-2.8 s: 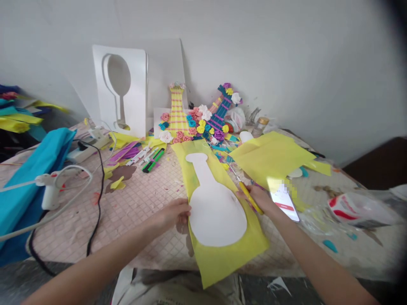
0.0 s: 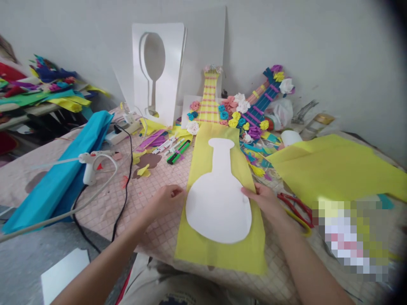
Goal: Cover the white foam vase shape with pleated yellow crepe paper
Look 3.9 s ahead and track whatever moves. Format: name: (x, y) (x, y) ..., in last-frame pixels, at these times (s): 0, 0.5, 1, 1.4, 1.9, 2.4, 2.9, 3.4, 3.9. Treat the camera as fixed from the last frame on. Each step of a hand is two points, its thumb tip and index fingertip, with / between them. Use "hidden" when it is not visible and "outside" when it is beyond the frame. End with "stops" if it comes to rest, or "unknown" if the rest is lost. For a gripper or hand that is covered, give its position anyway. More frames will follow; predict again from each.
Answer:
left hand: (185, 193)/(184, 199) (191, 193)/(189, 202) (185, 200)/(181, 210) (185, 200)/(182, 209) (184, 197)/(181, 209) (184, 209)/(186, 203) (183, 209)/(190, 206) (182, 206)/(181, 214) (136, 232)/(131, 240)
right hand: (241, 189)/(240, 186) (247, 186)/(245, 181) (244, 187)/(244, 183) (242, 188)/(242, 185) (240, 188)/(240, 185) (242, 187)/(242, 183) (244, 186)/(244, 183) (245, 185)/(244, 181) (249, 184)/(248, 179)

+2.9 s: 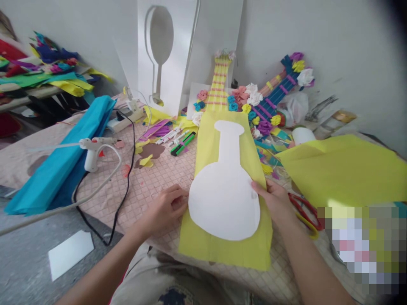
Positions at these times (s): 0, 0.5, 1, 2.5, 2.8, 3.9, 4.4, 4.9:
white foam vase shape: (226, 186) (227, 188) (232, 189) (234, 191) (232, 194) (216, 199) stops
yellow crepe paper strip: (226, 197) (227, 198) (233, 199) (234, 196) (232, 201) (223, 205) stops
white hot glue gun: (92, 149) (92, 149) (92, 149) hidden hidden (145, 179) (152, 191) (131, 193)
left hand: (186, 202)/(193, 199) (186, 199)/(184, 208) (137, 222)/(131, 229) unknown
right hand: (251, 183)/(251, 180) (252, 183)/(251, 177) (257, 182)/(256, 176) (260, 181)/(258, 175) (256, 182)/(254, 176) (254, 180)/(258, 172) (198, 182)/(195, 184) (214, 174)/(212, 179)

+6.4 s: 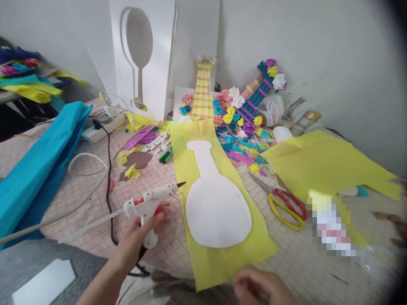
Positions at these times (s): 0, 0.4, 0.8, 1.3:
white foam vase shape: (216, 200) (216, 200) (226, 202) (231, 200)
yellow crepe paper strip: (218, 210) (223, 209) (227, 209) (237, 207)
white hot glue gun: (149, 204) (153, 206) (155, 215) (223, 230)
left hand: (163, 214)/(165, 210) (167, 214)/(171, 204) (172, 226)/(177, 214) (218, 275)/(208, 220)

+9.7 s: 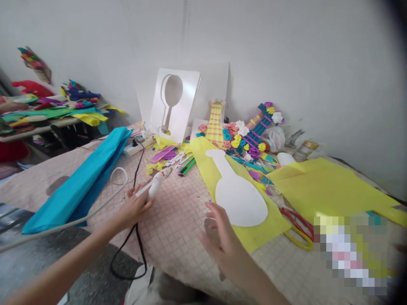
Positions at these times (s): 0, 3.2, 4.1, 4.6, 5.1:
thin wooden stick: hidden (200, 277) (236, 183) stops
left hand: (150, 198)/(153, 190) (191, 284)/(194, 292) (210, 190)/(210, 191) (209, 186)/(208, 188) (214, 187)/(212, 191)
right hand: (205, 234)/(207, 206) (215, 274)/(205, 261) (241, 192)/(235, 196) stops

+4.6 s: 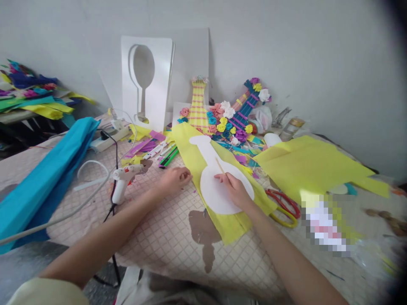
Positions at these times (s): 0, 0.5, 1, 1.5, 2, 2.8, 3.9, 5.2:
white foam vase shape: (218, 175) (220, 176) (225, 176) (225, 176) (221, 175) (217, 175) (212, 178) (230, 185)
yellow crepe paper strip: (221, 186) (222, 186) (224, 186) (224, 186) (223, 185) (221, 184) (221, 188) (231, 193)
thin wooden stick: (221, 167) (220, 168) (215, 172) (215, 170) (222, 168) (231, 162) (206, 180) (261, 207)
left hand: (192, 177)/(192, 178) (198, 177)/(196, 181) (198, 177)/(196, 183) (201, 178)/(197, 182) (197, 174)/(200, 179) (202, 177)/(200, 177) (196, 169)/(202, 175) (219, 175)/(220, 173)
right hand: (224, 176)/(221, 183) (224, 177)/(221, 184) (220, 180)/(216, 187) (220, 180)/(217, 188) (224, 176)/(218, 181) (231, 171)/(224, 178) (215, 179)/(221, 183) (268, 230)/(258, 214)

